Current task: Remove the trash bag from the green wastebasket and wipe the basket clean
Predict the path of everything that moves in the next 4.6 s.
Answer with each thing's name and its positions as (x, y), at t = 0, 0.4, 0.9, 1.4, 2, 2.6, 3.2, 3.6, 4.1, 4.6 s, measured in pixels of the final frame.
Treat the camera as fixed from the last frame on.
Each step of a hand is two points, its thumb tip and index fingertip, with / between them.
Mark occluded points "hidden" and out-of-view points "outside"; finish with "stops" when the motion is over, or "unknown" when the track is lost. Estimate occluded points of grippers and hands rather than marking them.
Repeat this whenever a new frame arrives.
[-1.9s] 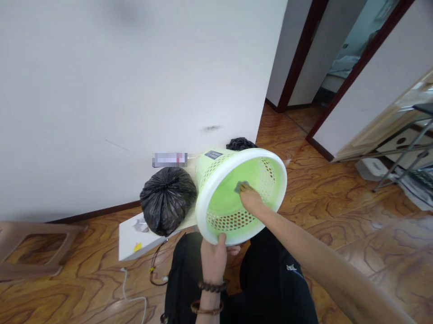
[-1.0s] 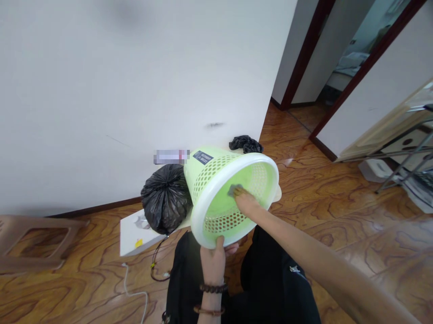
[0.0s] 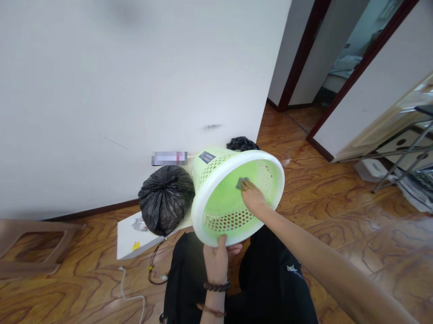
small gray cleaning cloth: (242, 183) (229, 199) (230, 200) (224, 200) (237, 190) (226, 198) (226, 199) (226, 199) (226, 198) hidden
right hand: (243, 195)/(237, 189) (234, 207)/(227, 200) (234, 209)/(225, 202) (229, 206)/(221, 201) (238, 202)/(232, 195) (229, 208)/(221, 200) stops

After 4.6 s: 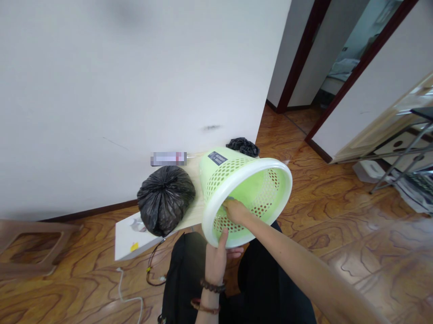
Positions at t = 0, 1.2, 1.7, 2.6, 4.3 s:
green plastic wastebasket: (244, 193) (235, 194) (227, 194) (238, 191) (237, 194)
small gray cleaning cloth: hidden (228, 190) (224, 190) hidden (214, 202)
left hand: (228, 227)/(230, 228) (223, 237)/(221, 233) (221, 235)/(218, 229) (231, 234)/(229, 230) (233, 235)/(231, 230)
right hand: (227, 208)/(221, 203) (227, 198)/(223, 196) (224, 196)/(219, 194) (225, 208)/(217, 204) (218, 205)/(211, 202)

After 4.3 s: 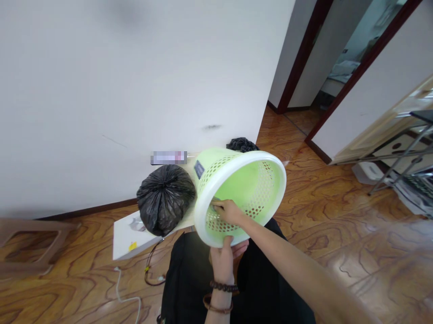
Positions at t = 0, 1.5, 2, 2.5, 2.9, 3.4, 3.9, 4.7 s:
small gray cleaning cloth: (214, 202) (229, 195) (224, 197) (219, 198) (228, 198) (239, 188) (239, 185) (220, 203)
left hand: (235, 236)/(232, 231) (215, 234)/(215, 235) (226, 233)/(223, 232) stops
right hand: (219, 206)/(212, 203) (234, 203)/(230, 201) (218, 207)/(213, 206) (226, 208)/(220, 206) (232, 206)/(228, 206) (239, 199)/(236, 199) (237, 199)/(234, 198) (223, 208)/(215, 206)

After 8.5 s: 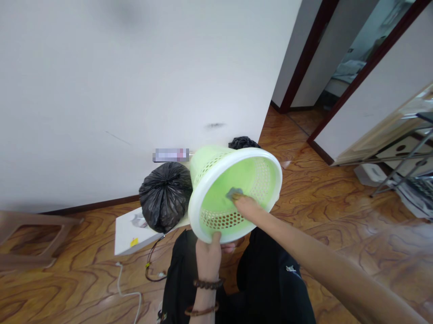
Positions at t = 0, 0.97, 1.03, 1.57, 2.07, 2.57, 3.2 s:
small gray cleaning cloth: hidden hidden (228, 197) (213, 192) hidden hidden (214, 198)

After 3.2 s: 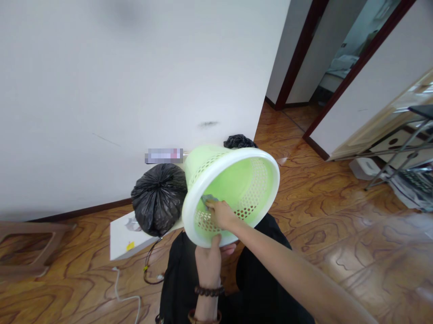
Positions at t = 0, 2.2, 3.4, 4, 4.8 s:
green plastic wastebasket: (231, 194) (235, 205) (219, 159) (213, 150) (216, 150)
small gray cleaning cloth: (208, 201) (220, 194) (218, 174) (217, 168) (228, 162)
left hand: (223, 234)/(220, 231) (191, 188)/(186, 182) (216, 124)/(216, 101) (197, 115)/(197, 89) (207, 114)/(209, 105)
right hand: (214, 210)/(207, 206) (211, 204)/(213, 197) (220, 183)/(217, 182) (220, 176)/(215, 174) (228, 171)/(225, 171)

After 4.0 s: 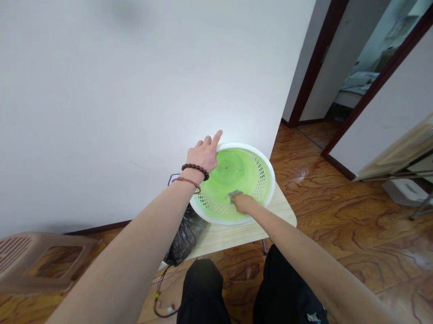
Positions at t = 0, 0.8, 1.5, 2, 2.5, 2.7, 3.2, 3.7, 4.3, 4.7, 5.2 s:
small gray cleaning cloth: (234, 195) (245, 189) (233, 191) (233, 192) (240, 179) (221, 189) (220, 190) (223, 192) (226, 194) (237, 190) (237, 190)
left hand: (219, 152)/(219, 131) (228, 153)/(230, 142) (222, 161)/(226, 151) (226, 155)/(231, 138) (224, 159)/(235, 151) (224, 159)/(233, 152) (223, 158)/(231, 152) (223, 160)/(230, 153) stops
right hand: (237, 204)/(232, 200) (245, 200)/(242, 198) (236, 202)/(232, 195) (235, 201)/(230, 195) (238, 186)/(236, 183) (223, 193)/(220, 190) (225, 192)/(221, 189) unknown

